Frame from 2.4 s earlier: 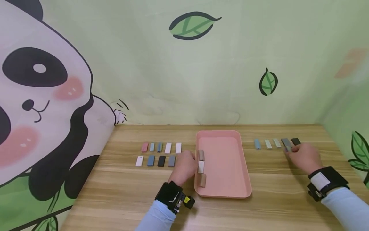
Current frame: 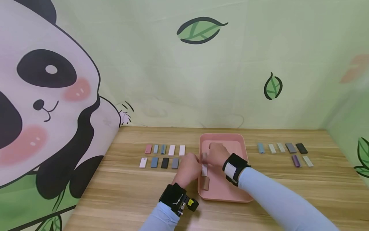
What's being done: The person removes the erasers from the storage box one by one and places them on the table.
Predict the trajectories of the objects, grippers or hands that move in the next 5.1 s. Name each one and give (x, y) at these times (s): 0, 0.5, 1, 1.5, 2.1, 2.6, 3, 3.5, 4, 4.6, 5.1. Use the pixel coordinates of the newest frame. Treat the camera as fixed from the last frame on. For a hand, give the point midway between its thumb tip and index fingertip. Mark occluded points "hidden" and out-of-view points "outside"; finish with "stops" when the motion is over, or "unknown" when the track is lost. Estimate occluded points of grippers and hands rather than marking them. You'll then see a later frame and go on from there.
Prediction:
brown eraser with gray end: (205, 157) (204, 158) hidden hidden hidden hidden hidden (282, 159) stops
right hand: (202, 152) (202, 153) (208, 153) (220, 154) (268, 144) (277, 152) (273, 153) (274, 153) (270, 152) (224, 152) (204, 169)

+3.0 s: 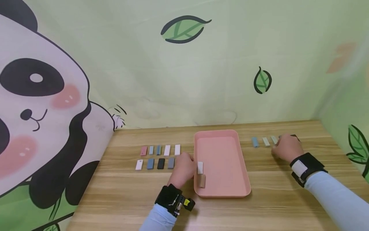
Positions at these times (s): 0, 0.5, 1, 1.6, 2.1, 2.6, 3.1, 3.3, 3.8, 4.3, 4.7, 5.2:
tan-brown eraser: (201, 181) (201, 181) (201, 181) (201, 181) (201, 181) (200, 182) (206, 181) (211, 176) (225, 162) (238, 149) (263, 151) (262, 151)
right hand: (267, 147) (267, 147) (264, 146) (217, 150) (199, 168) (197, 172) (205, 173) (206, 171) (212, 164) (233, 147) (255, 148) (258, 148)

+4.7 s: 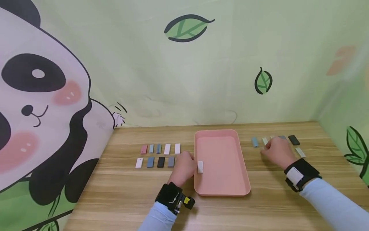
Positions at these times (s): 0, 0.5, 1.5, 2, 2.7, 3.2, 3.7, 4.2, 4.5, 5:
white eraser: (200, 167) (200, 167) (200, 167) (200, 167) (200, 167) (199, 165) (200, 164) (201, 167) (204, 169) (213, 157)
right hand: (255, 148) (258, 148) (257, 148) (233, 141) (199, 157) (196, 159) (197, 163) (198, 164) (200, 166) (209, 155)

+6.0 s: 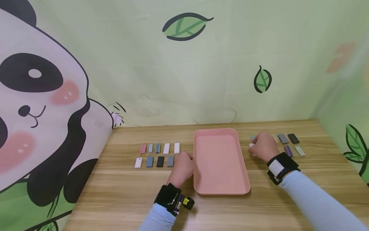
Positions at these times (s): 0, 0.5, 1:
white eraser: (252, 146) (251, 148) (253, 153)

